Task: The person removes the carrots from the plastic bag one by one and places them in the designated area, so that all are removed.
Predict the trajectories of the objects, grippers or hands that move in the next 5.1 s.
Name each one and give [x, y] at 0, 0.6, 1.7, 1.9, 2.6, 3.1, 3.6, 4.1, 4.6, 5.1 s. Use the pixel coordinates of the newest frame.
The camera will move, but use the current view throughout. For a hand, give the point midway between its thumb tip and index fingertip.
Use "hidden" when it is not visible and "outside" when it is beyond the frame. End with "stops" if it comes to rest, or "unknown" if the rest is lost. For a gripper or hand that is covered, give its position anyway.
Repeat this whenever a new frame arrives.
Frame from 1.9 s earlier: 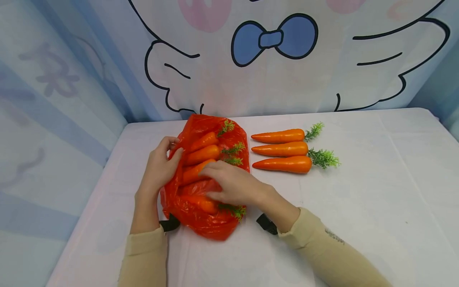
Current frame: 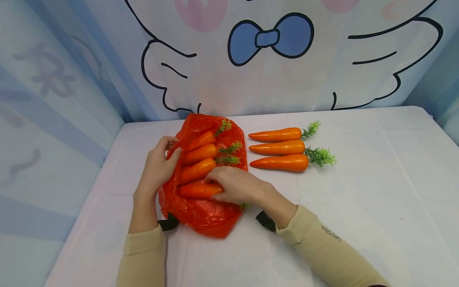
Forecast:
orange carrot with green top: [201, 191] [202, 189] [211, 179] [220, 176] [258, 176] [274, 177] [280, 180] [282, 180] stops
right hand: [210, 190] [211, 189] [222, 178] [230, 176] [268, 178] [285, 178] [291, 182] [296, 182] stops

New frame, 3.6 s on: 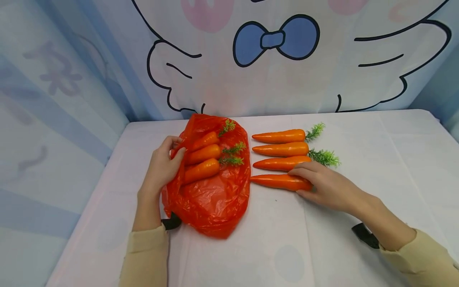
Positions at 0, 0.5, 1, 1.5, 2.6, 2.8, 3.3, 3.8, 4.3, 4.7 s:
right hand: [294, 184] [299, 183] [300, 183] [300, 181] [292, 176] [285, 173] [257, 169] [231, 168] [211, 166] [206, 167]

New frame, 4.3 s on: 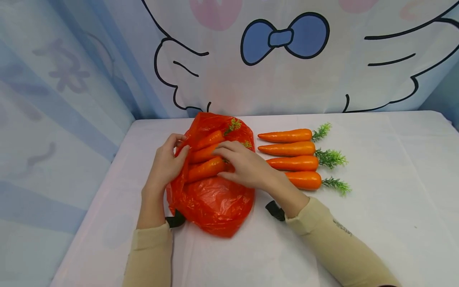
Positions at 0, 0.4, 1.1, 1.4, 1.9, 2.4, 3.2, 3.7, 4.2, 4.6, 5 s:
orange carrot with green top: [206, 169] [206, 169] [204, 171] [204, 173] [204, 173] [205, 172] [209, 167] [212, 165] [228, 161] [256, 153] [286, 141]
right hand: [217, 165] [212, 166] [208, 170] [209, 172] [213, 173] [214, 172] [221, 165] [224, 164] [241, 161] [265, 154] [295, 143]

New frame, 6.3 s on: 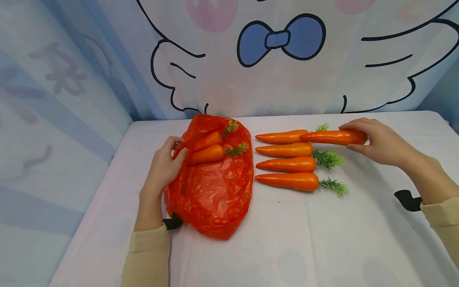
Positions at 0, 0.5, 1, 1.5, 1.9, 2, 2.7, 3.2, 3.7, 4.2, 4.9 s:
orange carrot with green top: [337, 137] [344, 139] [350, 145] [352, 142] stops
right hand: [343, 139] [352, 141] [358, 145] [361, 142] [361, 140] [361, 141] [357, 137] [344, 130] [306, 128] [265, 133] [225, 142]

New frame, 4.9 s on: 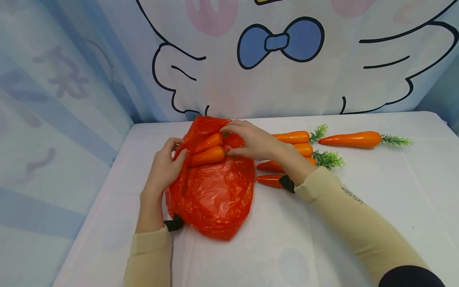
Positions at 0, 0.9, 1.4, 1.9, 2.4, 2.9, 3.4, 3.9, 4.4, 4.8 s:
orange carrot with green top: [207, 156] [204, 157] [202, 160] [203, 162] [204, 161] [212, 155] [233, 145] [256, 139] [277, 136] [291, 136]
right hand: [225, 144] [208, 154] [207, 159] [208, 161] [211, 159] [222, 155] [245, 146] [264, 141] [285, 137] [298, 137]

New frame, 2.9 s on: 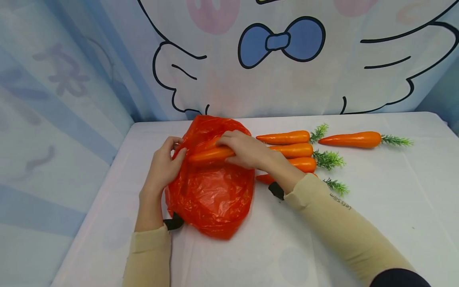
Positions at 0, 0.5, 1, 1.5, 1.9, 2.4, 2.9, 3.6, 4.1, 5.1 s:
orange carrot with green top: [212, 155] [233, 145] [256, 139] [277, 136] [292, 135] [308, 136] [326, 137] [347, 142] [352, 148] [357, 152]
right hand: [222, 154] [245, 146] [265, 141] [286, 137] [299, 137] [314, 138] [333, 139] [354, 143] [359, 149] [368, 151]

